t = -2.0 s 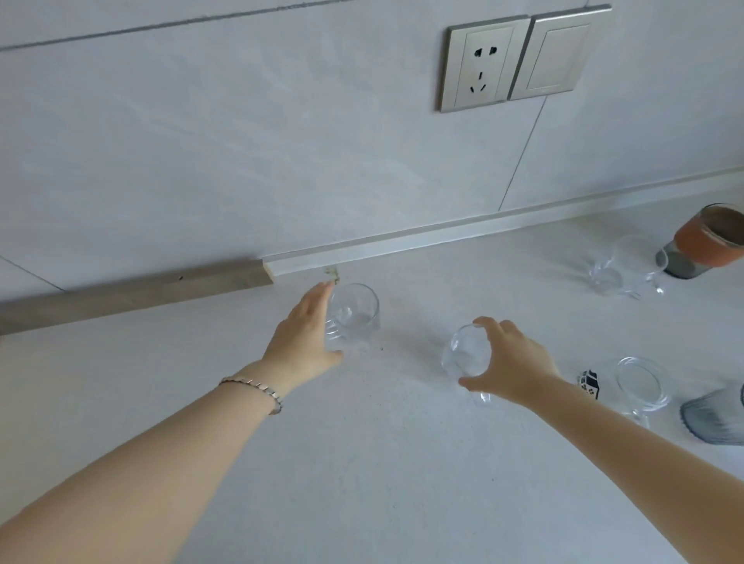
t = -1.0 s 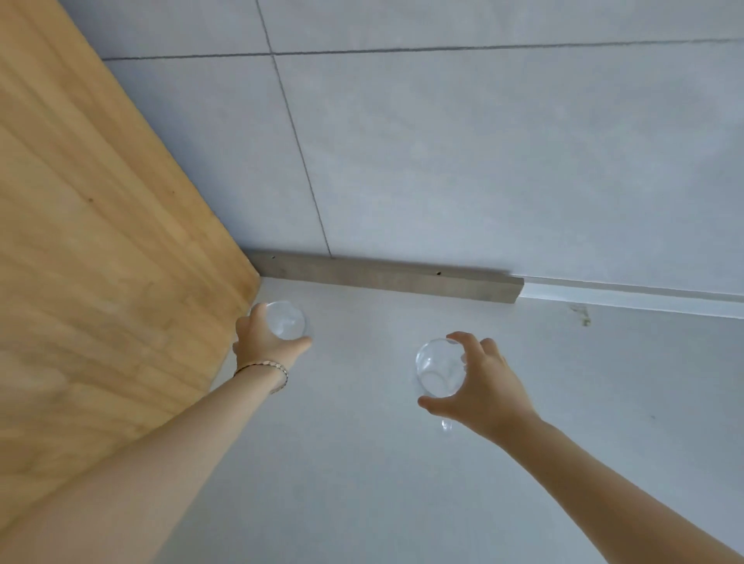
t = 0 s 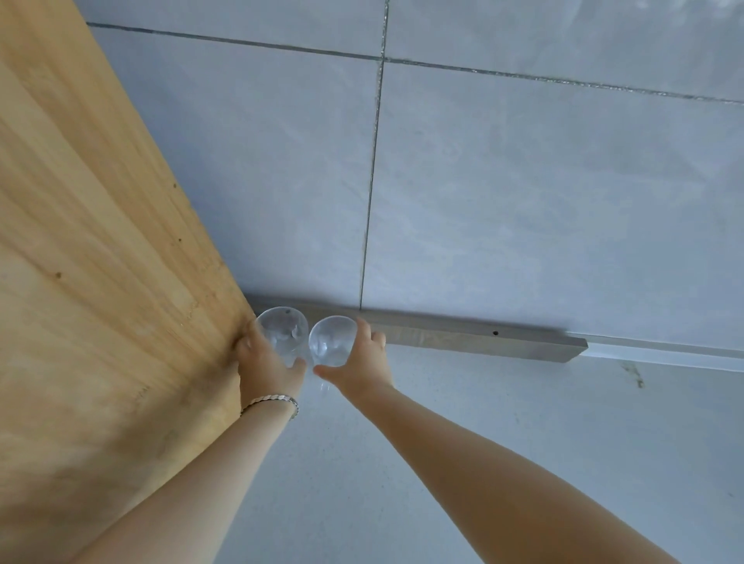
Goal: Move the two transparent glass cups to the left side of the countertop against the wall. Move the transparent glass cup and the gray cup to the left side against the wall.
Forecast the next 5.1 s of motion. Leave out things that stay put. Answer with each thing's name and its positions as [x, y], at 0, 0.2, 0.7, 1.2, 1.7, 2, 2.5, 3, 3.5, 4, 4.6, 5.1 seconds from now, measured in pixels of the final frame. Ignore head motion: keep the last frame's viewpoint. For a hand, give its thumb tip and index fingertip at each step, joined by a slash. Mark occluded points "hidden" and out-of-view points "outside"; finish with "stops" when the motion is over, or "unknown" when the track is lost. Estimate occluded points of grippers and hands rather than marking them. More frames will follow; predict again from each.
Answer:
glass jar mug with black logo: outside outside outside outside outside outside outside [617, 526] [402, 383] [396, 358] [392, 349] [395, 355]
gray ribbed glass: outside outside outside outside outside outside outside outside [564, 503] [506, 447] [436, 353] [439, 350]
left hand: [298, 357]/[269, 333] [282, 363]/[255, 339] [402, 518]/[401, 522] outside outside outside outside outside/[643, 516] [420, 412]/[407, 363] [406, 372]/[393, 314] [409, 359]/[382, 302] [407, 382]/[395, 316]
right hand: [315, 368]/[351, 321] [314, 360]/[356, 310] [515, 537]/[505, 496] outside outside outside outside outside [571, 549]/[562, 440] [501, 473]/[501, 389] [435, 370]/[448, 318] [462, 419]/[471, 385]

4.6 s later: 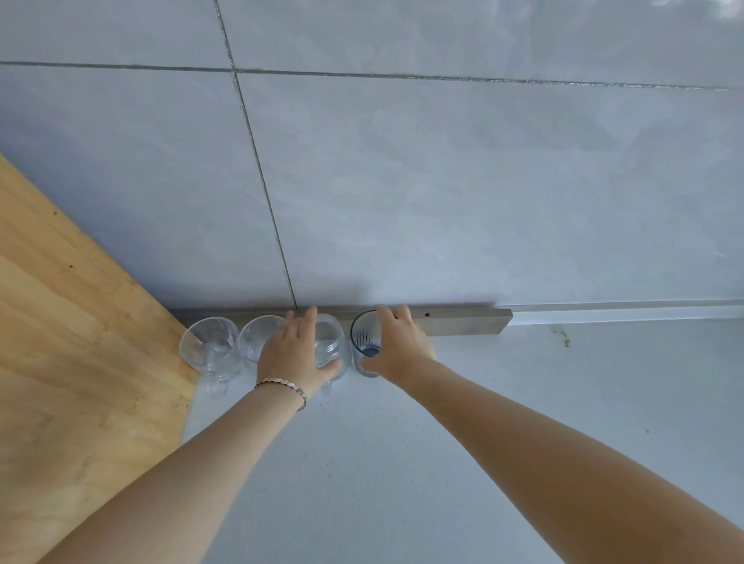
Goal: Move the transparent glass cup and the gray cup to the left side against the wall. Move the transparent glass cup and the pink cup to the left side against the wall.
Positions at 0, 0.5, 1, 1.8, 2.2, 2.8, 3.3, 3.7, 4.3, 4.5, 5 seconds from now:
pink mug: outside outside outside outside outside outside [739, 512] [480, 418] [422, 343] [425, 337] [428, 349]
clear glass mug: outside outside outside outside outside outside outside [355, 532] [303, 463] [295, 466] [364, 486]
left hand: [341, 351]/[311, 300] [340, 373]/[321, 312] [530, 528]/[545, 544] outside outside outside outside/[583, 499] [386, 559]/[344, 462] [326, 487]/[290, 409] [323, 492]/[278, 419] [401, 488]/[337, 433]
right hand: [366, 358]/[376, 307] [392, 401]/[405, 368] outside/[671, 536] outside outside outside [735, 549]/[707, 467] [450, 435]/[489, 395] [405, 362]/[435, 332] [400, 357]/[438, 331] [346, 561]/[360, 442]

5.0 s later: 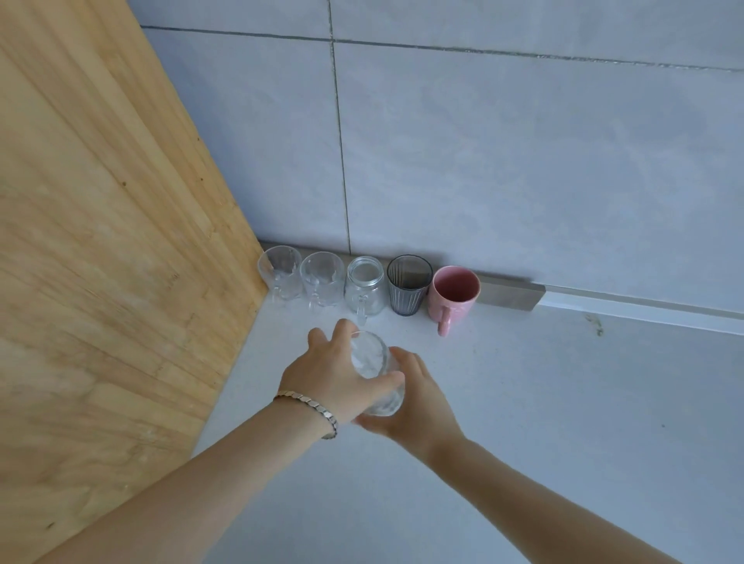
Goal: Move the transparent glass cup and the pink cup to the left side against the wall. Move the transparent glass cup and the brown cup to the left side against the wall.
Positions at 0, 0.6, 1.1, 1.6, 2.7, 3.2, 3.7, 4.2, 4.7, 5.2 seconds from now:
clear glass mug: [375, 371] [314, 388] [259, 321] [265, 313] hidden hidden hidden hidden [256, 315] [256, 315]
brown glass with orange sleeve: outside outside outside outside outside outside outside outside outside [484, 436]
clear glass mug: outside outside outside outside outside outside outside outside [666, 489] [318, 375]
left hand: [402, 372]/[363, 330] [334, 423]/[311, 364] [287, 333]/[240, 320] [280, 336]/[245, 297] outside outside outside outside [722, 541]/[705, 478] [333, 404]/[317, 346]
right hand: [353, 419]/[380, 347] [361, 424]/[355, 384] [376, 396]/[366, 383] [402, 406]/[392, 392] outside outside outside outside outside [460, 468]/[481, 365]

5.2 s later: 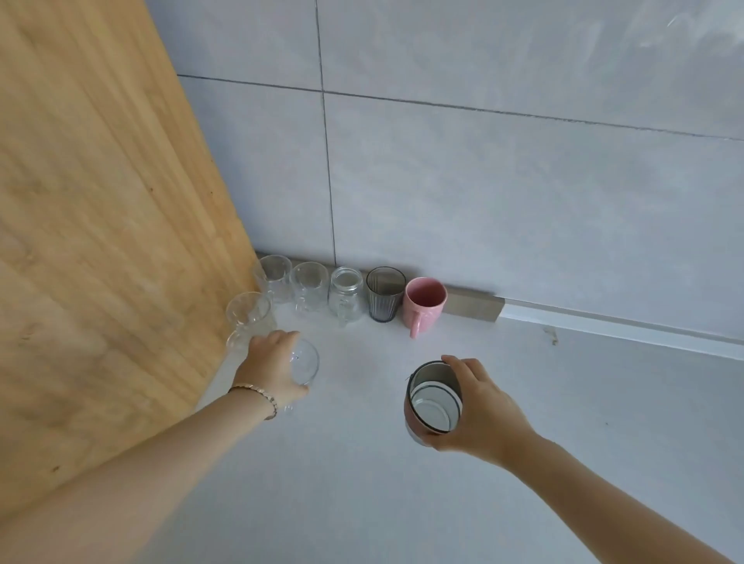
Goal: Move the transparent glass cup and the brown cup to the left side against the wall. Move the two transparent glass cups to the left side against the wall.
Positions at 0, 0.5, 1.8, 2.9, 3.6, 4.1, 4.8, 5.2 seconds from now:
brown glass with orange sleeve: [432, 402] [369, 376] [315, 333] stops
clear glass mug: [299, 364] [293, 323] hidden hidden hidden hidden [285, 325] [285, 325]
clear glass with red print: hidden hidden hidden outside outside outside [491, 396] [452, 366]
clear glass mug: outside outside outside outside outside outside [397, 342] [383, 330]
left hand: [310, 387]/[300, 338] [302, 338]/[298, 296] [546, 504]/[537, 496] outside outside outside [409, 365]/[380, 327] [398, 342]/[367, 306]
right hand: [413, 432]/[436, 351] [344, 394]/[373, 329] [630, 554]/[618, 537] outside outside outside [473, 410]/[487, 367] [435, 382]/[452, 341]

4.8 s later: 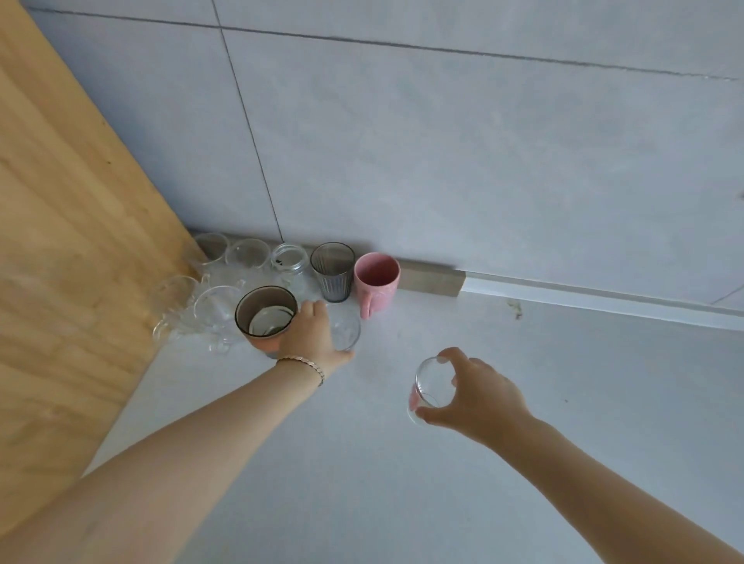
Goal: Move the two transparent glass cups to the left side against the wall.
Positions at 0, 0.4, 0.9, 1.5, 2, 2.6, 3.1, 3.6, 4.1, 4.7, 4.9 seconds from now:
clear glass with red print: [431, 387] [399, 355] [359, 325] [361, 332] stops
clear glass mug: [342, 327] [327, 314] [326, 312] [322, 319] stops
clear glass mug: outside outside outside outside outside outside outside outside [412, 462] [148, 508] [128, 472]
clear glass mug: outside outside outside outside outside outside outside outside [548, 491] [324, 463] [294, 458]
left hand: [354, 352]/[323, 311] [344, 326]/[311, 288] [328, 352]/[310, 304] [517, 461]/[511, 453] outside outside outside outside [460, 496]/[401, 428] [169, 499]/[113, 477] [151, 465]/[97, 456]
right hand: [413, 403]/[434, 353] [379, 370]/[401, 324] [344, 341]/[373, 303] [628, 537]/[622, 508] outside outside outside outside [574, 549]/[550, 438] [313, 527]/[294, 422] [282, 518]/[263, 418]

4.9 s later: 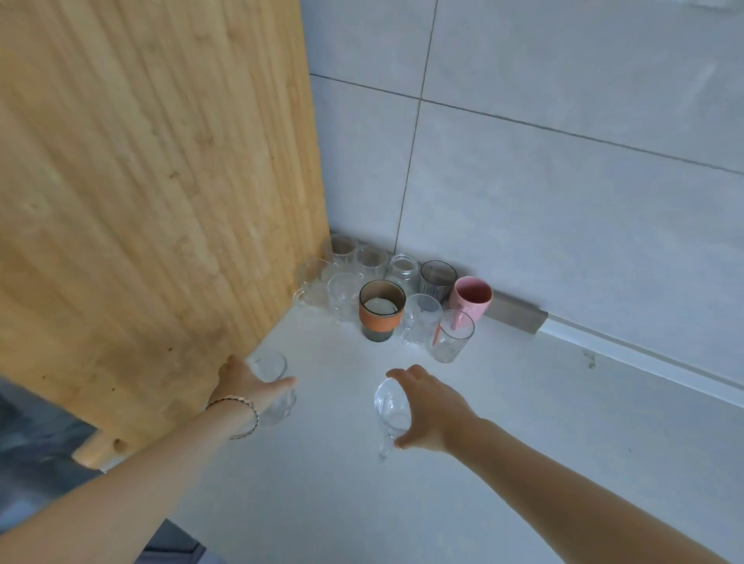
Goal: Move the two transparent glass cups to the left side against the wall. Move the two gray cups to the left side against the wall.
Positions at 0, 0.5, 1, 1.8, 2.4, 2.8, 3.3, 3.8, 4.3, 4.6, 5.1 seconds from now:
clear glass mug: [271, 384] [289, 322] [291, 319] [296, 313] hidden hidden hidden hidden hidden hidden hidden
clear glass mug: [393, 409] [346, 385] [323, 356] [321, 335] hidden hidden hidden hidden hidden hidden hidden
left hand: [298, 378]/[256, 365] [307, 330]/[267, 309] [293, 327]/[284, 296] [301, 324]/[292, 291] [537, 477]/[526, 474] outside unknown
right hand: [391, 439]/[385, 367] [329, 397]/[339, 342] [314, 370]/[322, 324] [301, 343]/[347, 314] outside unknown

